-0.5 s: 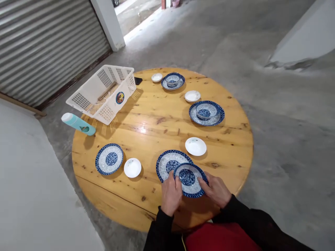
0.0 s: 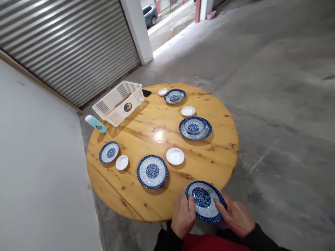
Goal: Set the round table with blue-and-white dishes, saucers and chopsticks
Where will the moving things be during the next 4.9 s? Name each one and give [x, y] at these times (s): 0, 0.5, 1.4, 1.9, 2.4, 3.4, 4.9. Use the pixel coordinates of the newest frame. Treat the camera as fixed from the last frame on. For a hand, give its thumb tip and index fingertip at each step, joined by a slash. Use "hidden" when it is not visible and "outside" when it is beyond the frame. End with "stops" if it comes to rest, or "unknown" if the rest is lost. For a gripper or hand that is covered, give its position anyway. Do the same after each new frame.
small blue-and-white dish: [205, 200] [270, 197] [203, 121] [199, 126] [198, 127] [281, 89] [179, 87]
left hand: [192, 199]/[192, 193] [254, 191]/[250, 194] [194, 125]/[190, 127] [192, 131]/[185, 131] [191, 130]/[189, 131] [270, 89]/[266, 92] [178, 90]/[179, 92]

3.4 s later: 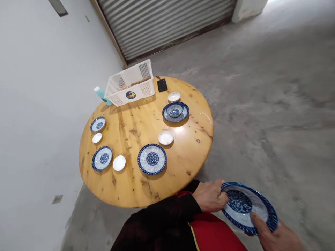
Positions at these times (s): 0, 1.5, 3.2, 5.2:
small blue-and-white dish: [245, 206] [180, 106] [175, 114] [219, 67]
left hand: [227, 195]/[228, 192] [172, 111]/[174, 113] [172, 116]/[168, 116] [222, 67]/[211, 73]
right hand: [253, 210]/[250, 212] [185, 104]/[185, 106] [178, 110]/[173, 113] unknown

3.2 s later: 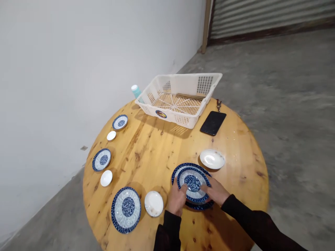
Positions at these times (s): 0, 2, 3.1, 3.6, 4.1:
small blue-and-white dish: [193, 183] outside [251, 83] [175, 84] [158, 103]
left hand: [184, 185]/[183, 175] outside [252, 86]/[230, 86] [174, 87]/[174, 89] [158, 104]/[156, 108]

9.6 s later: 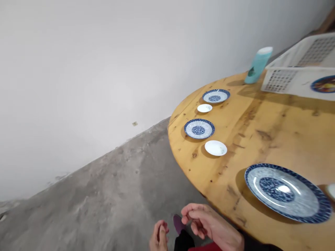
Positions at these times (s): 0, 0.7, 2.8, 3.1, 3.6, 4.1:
large blue-and-white plate: [216, 96] [216, 96] [212, 84] [199, 109] [199, 126] [200, 127]
right hand: [190, 215]/[184, 215] [158, 161]/[156, 164] [192, 118]/[192, 123] [200, 116]/[201, 122] [200, 133]/[202, 138] [203, 134]/[212, 141]

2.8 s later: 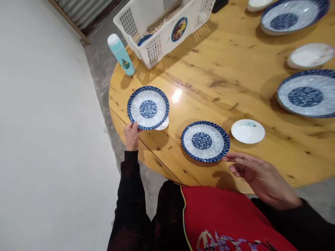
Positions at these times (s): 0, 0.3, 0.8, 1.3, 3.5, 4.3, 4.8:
large blue-and-white plate: [148, 108] [194, 138] [208, 144] [205, 142] outside outside [322, 87]
left hand: [138, 122]/[139, 126] [173, 144]/[174, 150] [185, 147]/[185, 154] [183, 144]/[181, 152] outside [308, 102]/[315, 104] [295, 103]/[291, 105]
right hand: [232, 157]/[227, 156] [231, 142]/[226, 143] [225, 146]/[225, 145] [221, 142]/[227, 134] outside outside outside

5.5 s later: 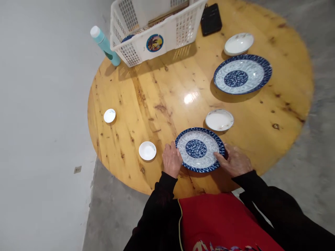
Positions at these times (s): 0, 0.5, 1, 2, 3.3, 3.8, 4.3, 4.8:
large blue-and-white plate: [198, 149] [194, 148] [204, 171] outside [281, 69] [252, 69] [248, 73] [243, 75]
left hand: [175, 150]/[174, 143] [179, 144]/[179, 145] [187, 164]/[187, 158] outside [249, 87]/[252, 90] [233, 87]/[229, 88] [231, 89]/[225, 91] [229, 90]/[216, 91]
right hand: [215, 151]/[219, 145] [207, 144]/[208, 146] [222, 165]/[219, 159] outside unknown

